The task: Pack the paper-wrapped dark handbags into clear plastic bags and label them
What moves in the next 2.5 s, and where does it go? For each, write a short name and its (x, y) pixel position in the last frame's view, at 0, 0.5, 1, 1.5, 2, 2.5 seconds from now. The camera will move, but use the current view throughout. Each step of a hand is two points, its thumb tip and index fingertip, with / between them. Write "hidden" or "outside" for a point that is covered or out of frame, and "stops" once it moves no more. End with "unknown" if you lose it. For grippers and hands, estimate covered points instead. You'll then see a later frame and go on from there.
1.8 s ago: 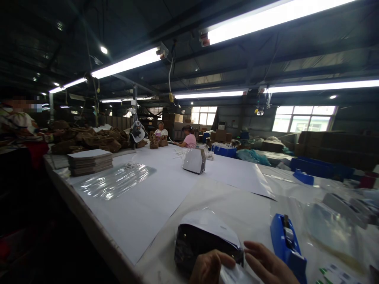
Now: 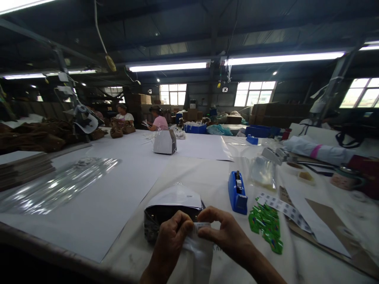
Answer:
white label backing strip: (200, 248) (198, 250) (196, 251) outside (197, 276) (183, 271)
white barcode sticker: hidden hidden hidden (141, 278) (171, 258) outside
left hand: (193, 219)/(189, 230) (194, 225)/(187, 229) (190, 222)/(185, 229) (187, 238)/(186, 231) (208, 234)/(206, 234) (191, 228)/(184, 234)
right hand: (200, 232)/(198, 224) (198, 226)/(199, 232) (197, 224)/(200, 227) (158, 274)/(164, 273) outside (188, 214)/(185, 207)

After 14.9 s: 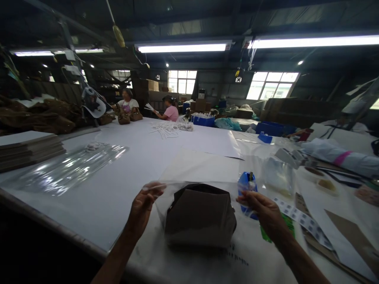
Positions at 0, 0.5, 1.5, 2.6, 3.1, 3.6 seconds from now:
left hand: (153, 196)/(158, 189) (172, 189)/(169, 194) (175, 179)/(174, 181) (168, 177)/(170, 180) (166, 178)/(166, 178) (165, 184)/(164, 185)
right hand: (247, 195)/(242, 195) (223, 198)/(220, 193) (229, 187)/(223, 178) (270, 185)/(270, 172) (264, 208)/(261, 204) (241, 206)/(237, 203)

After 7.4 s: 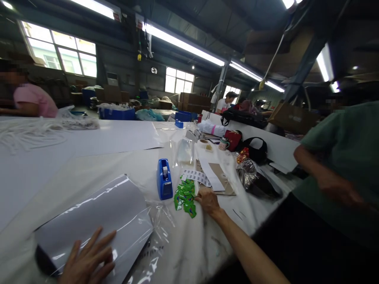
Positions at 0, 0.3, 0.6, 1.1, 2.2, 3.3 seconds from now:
paper-wrapped dark handbag in clear plastic bag: (98, 230) (103, 232) (101, 234) (93, 233) (92, 239) (105, 234)
small green packet: hidden (189, 208) hidden hidden (99, 201) (100, 194)
left hand: (110, 260)/(108, 263) (111, 258)/(105, 268) (111, 258)/(104, 267) (106, 263)/(103, 271) (84, 252)/(97, 232) (96, 272)/(110, 238)
right hand: (197, 197)/(198, 199) (194, 211)/(189, 206) (155, 255)/(145, 251) (107, 247)/(95, 239) (112, 209)/(106, 207) (149, 271)/(145, 265)

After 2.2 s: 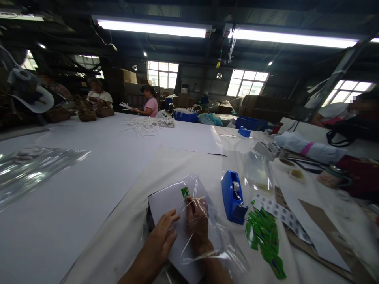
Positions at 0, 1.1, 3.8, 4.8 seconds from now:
paper-wrapped dark handbag in clear plastic bag: (178, 222) (183, 223) (189, 226) (186, 226)
white barcode sticker: hidden (138, 270) (138, 277) outside
left hand: (174, 231)/(180, 218) (177, 253)/(186, 229) (179, 270)/(188, 237) (167, 274)/(168, 282)
right hand: (190, 203)/(186, 198) outside (235, 237)/(239, 234) outside/(194, 283)

